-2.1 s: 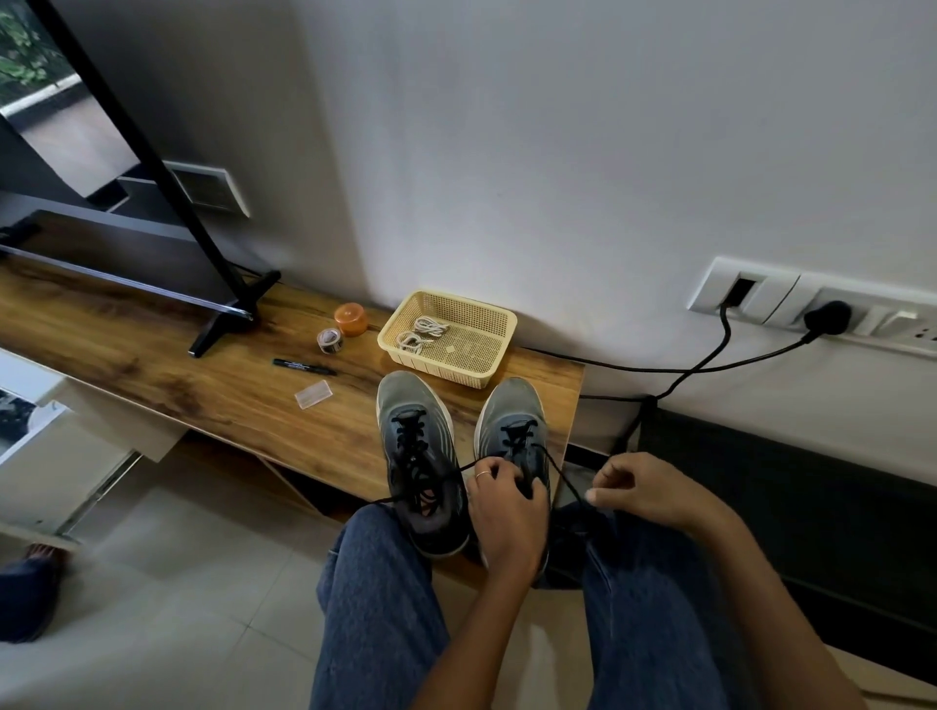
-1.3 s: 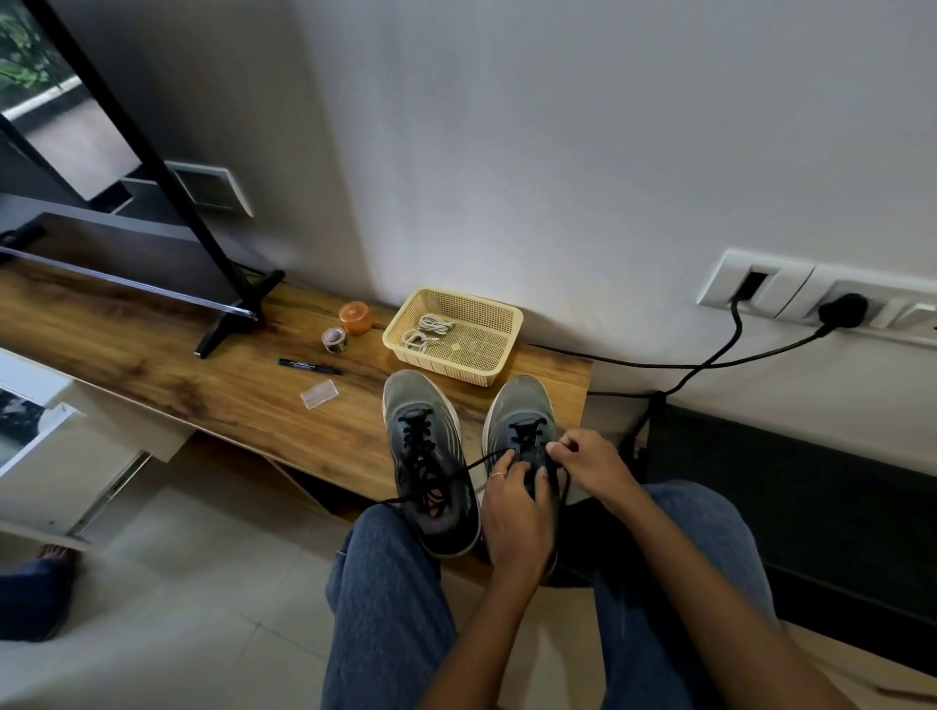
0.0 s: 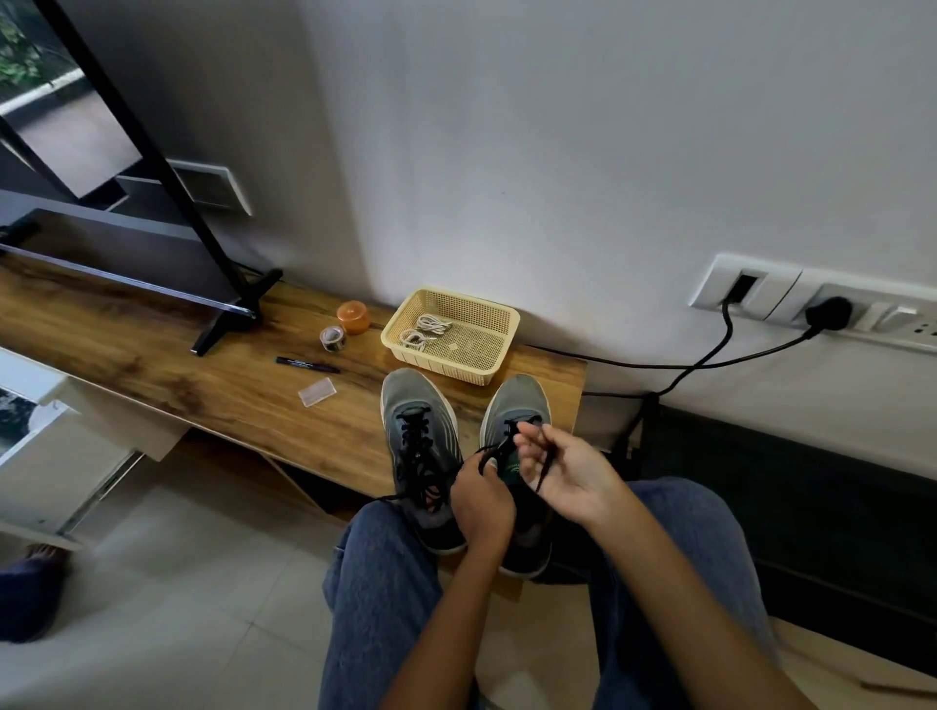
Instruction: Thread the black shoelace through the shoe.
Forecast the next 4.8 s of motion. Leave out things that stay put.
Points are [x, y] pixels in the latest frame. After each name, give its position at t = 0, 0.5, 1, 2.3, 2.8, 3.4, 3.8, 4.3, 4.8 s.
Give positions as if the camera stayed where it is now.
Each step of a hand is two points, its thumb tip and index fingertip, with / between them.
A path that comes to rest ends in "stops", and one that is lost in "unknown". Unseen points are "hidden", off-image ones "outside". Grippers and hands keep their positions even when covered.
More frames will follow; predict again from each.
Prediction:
black shoelace: [524, 438] [519, 442] [519, 438] [516, 439] [521, 441] [514, 445] [501, 447] [524, 444] [502, 448]
left hand: [483, 460]/[487, 452] [483, 460]/[489, 456] [484, 461]/[489, 455] [477, 459]/[487, 454] [493, 451]/[499, 467] [443, 437]/[456, 438] [415, 433]/[409, 421] [496, 451]/[495, 455] [365, 482]/[371, 474]
right hand: [539, 426]/[515, 429] [511, 448]/[511, 445] [513, 444]/[510, 442] [511, 447]/[521, 433] [512, 456]/[530, 442] [506, 480]/[512, 477] [508, 480]/[515, 479] [510, 477]/[520, 462] [514, 479]/[520, 470]

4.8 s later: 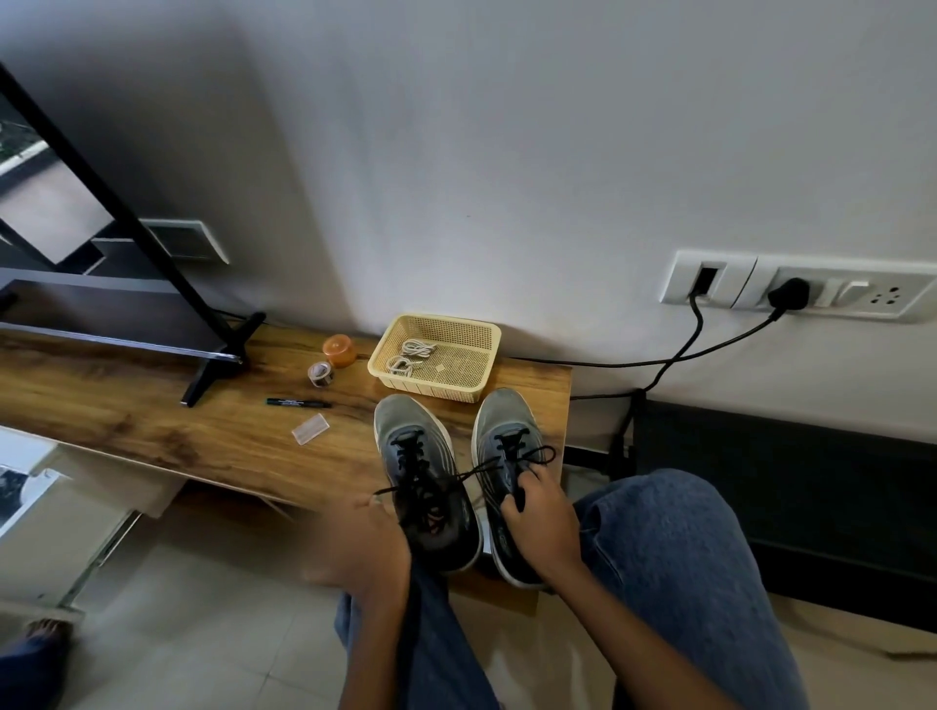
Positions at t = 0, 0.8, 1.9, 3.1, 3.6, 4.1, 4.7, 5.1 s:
black shoelace: [496, 461] [511, 457] [509, 454] [449, 431] [485, 468] [494, 464] [513, 455] [517, 452]
left hand: [365, 512]/[371, 504] [479, 472]/[479, 481] [476, 461]/[468, 465] [411, 342]/[442, 338] [444, 457]/[435, 431] [506, 490]/[514, 480] [523, 469]/[523, 473] [525, 463]/[531, 467]
right hand: [511, 491]/[517, 481] [510, 490]/[516, 482] [512, 489]/[519, 481] [506, 457]/[509, 463] [502, 488]/[481, 481] [515, 485]/[527, 484] [539, 474]/[530, 466] [545, 477]/[533, 469]

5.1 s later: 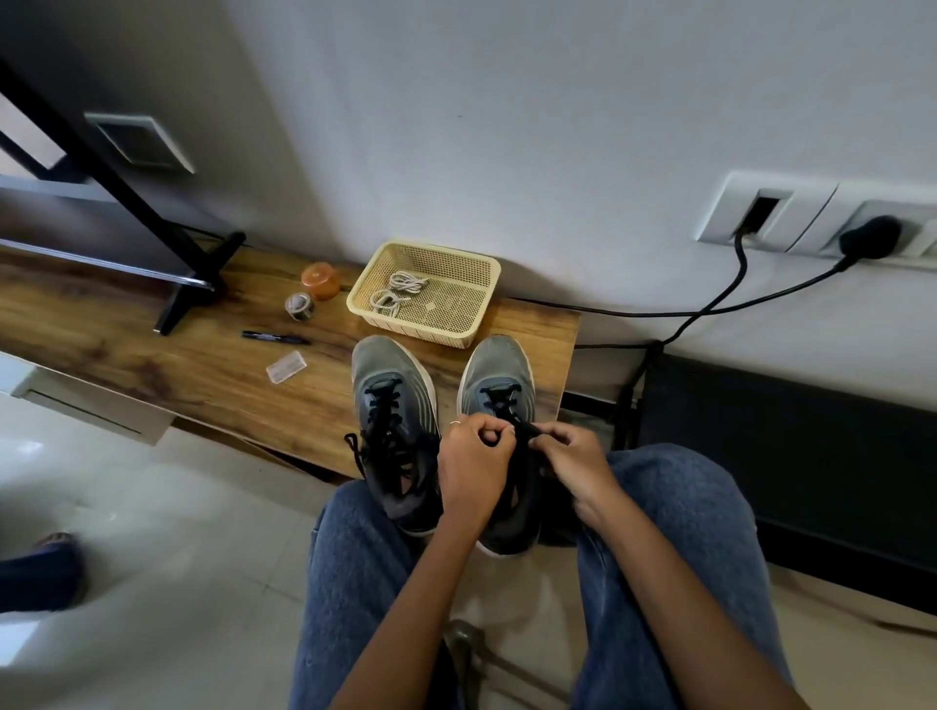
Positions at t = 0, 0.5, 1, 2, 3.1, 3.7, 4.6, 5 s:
black shoelace: [501, 413] [499, 413] [499, 413] [506, 415] [566, 399] [503, 414] [508, 421] [493, 427]
left hand: [508, 427]/[514, 432] [507, 434]/[510, 440] [502, 429]/[505, 436] [521, 451]/[502, 447] [517, 446]/[502, 442] [519, 449]/[501, 445] [508, 446]/[501, 441] [480, 452]/[475, 431]
right hand: [531, 442]/[517, 432] [532, 442]/[518, 431] [527, 423]/[513, 436] [568, 413]/[555, 416] outside [524, 424]/[525, 427] [555, 445]/[551, 456] [529, 426]/[530, 451]

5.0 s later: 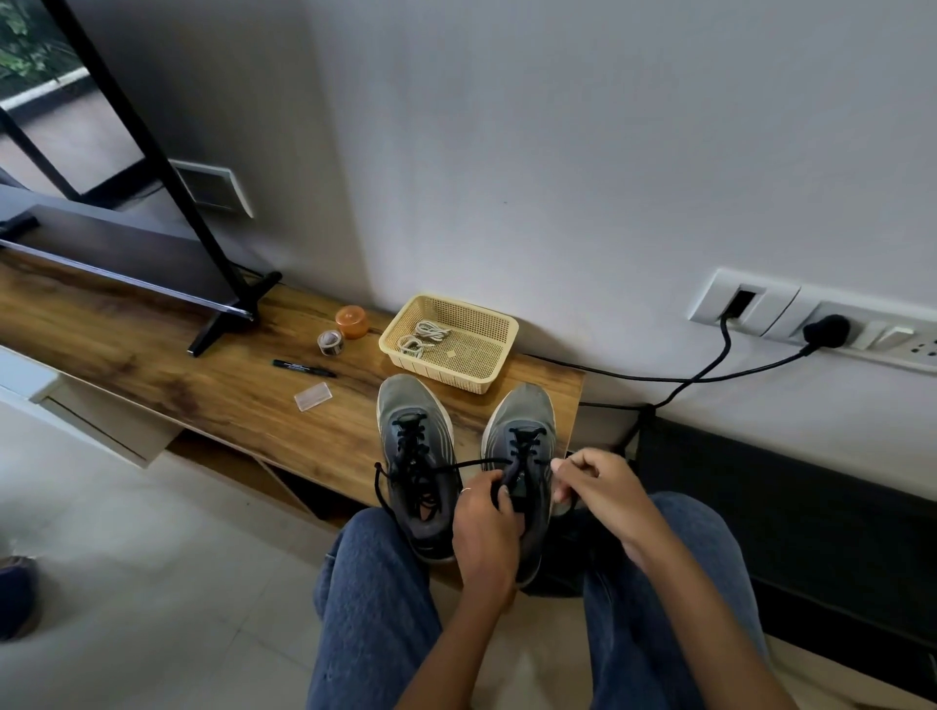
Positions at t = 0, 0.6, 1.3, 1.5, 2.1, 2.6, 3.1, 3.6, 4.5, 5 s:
black shoelace: [521, 458] [551, 448] [516, 456] [516, 453] [515, 455] [515, 455] [514, 458] [512, 460] [500, 462] [519, 459]
left hand: [503, 484]/[497, 465] [495, 474]/[496, 461] [479, 473]/[484, 464] [477, 474]/[484, 464] [491, 472]/[492, 463] [485, 468]/[494, 461] [490, 462]/[501, 466] [469, 465]/[477, 468] [383, 437]/[371, 423] [501, 463]/[504, 457]
right hand: [554, 459]/[553, 483] [689, 359]/[629, 346] [527, 476]/[520, 475] [517, 466]/[519, 480] [517, 465]/[518, 486] [514, 467]/[515, 484] [510, 471]/[513, 488] [511, 474]/[512, 477] [517, 479]/[516, 475] [530, 507]/[522, 499]

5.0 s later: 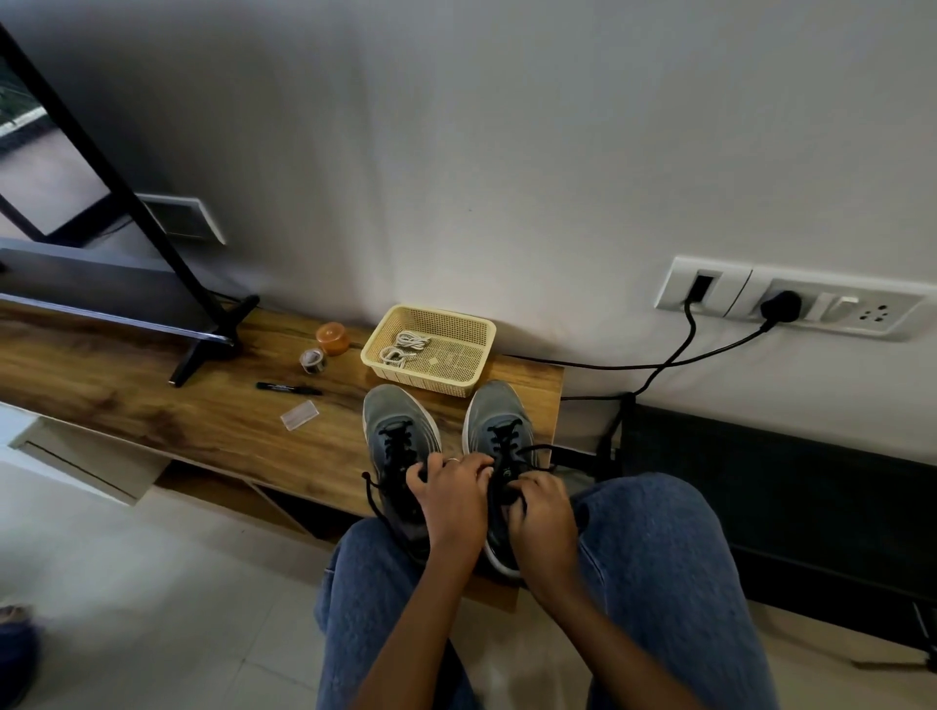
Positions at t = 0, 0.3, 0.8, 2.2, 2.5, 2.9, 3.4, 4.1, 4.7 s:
black shoelace: [504, 455] [502, 455] [468, 462] [493, 456] [487, 460] [465, 438] [463, 442] [472, 479] [489, 464]
left hand: [487, 460]/[490, 455] [481, 459]/[482, 466] [380, 463]/[385, 466] [465, 454]/[469, 470] [459, 459]/[452, 457] [384, 358]/[404, 382] [433, 347]/[463, 350] [448, 472]/[473, 469] [495, 502]/[507, 493]
right hand: [519, 500]/[511, 493] [526, 514]/[511, 501] [531, 511]/[515, 491] [526, 505]/[518, 490] [528, 510]/[517, 493] [533, 511]/[518, 490] [498, 470]/[480, 465] [479, 523]/[473, 499] [506, 501]/[515, 505]

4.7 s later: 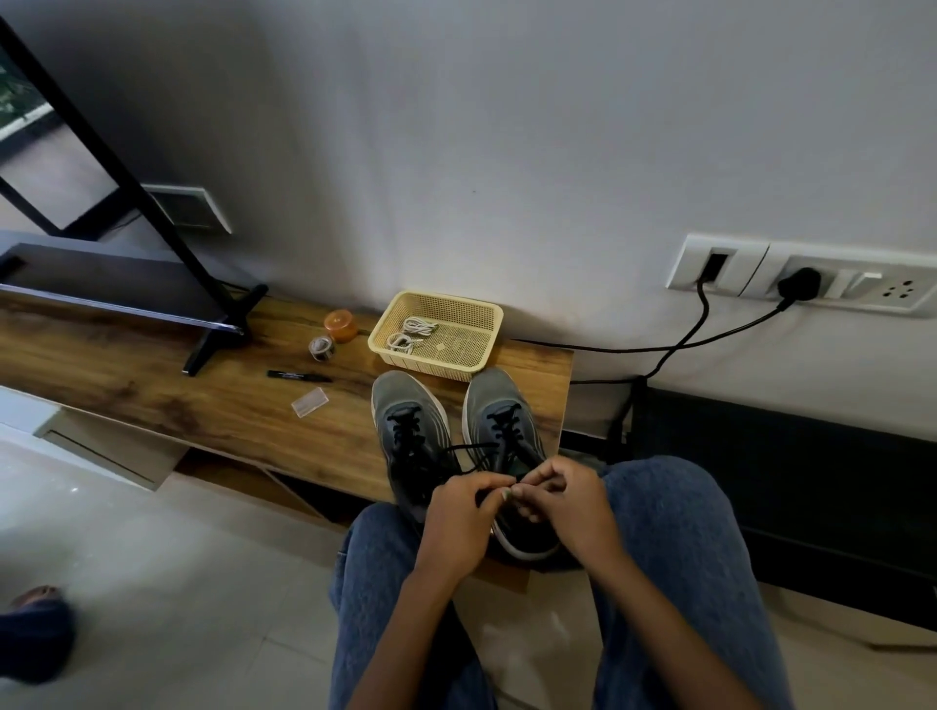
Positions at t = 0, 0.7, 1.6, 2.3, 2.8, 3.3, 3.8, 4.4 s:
black shoelace: [496, 448] [507, 435] [510, 431] [512, 432] [525, 441] [554, 430] [610, 399] [524, 434]
left hand: [503, 486]/[515, 477] [514, 444]/[515, 447] [520, 451]/[523, 455] [516, 448]/[517, 452] [516, 471]/[499, 443] [505, 458]/[485, 435] [507, 462]/[489, 447] [508, 469]/[506, 449]
right hand: [514, 485]/[522, 489] [534, 447]/[531, 441] [532, 448]/[526, 445] [534, 441]/[531, 447] [570, 431]/[561, 438] [659, 365]/[644, 363] [896, 272]/[883, 259] [552, 426]/[549, 425]

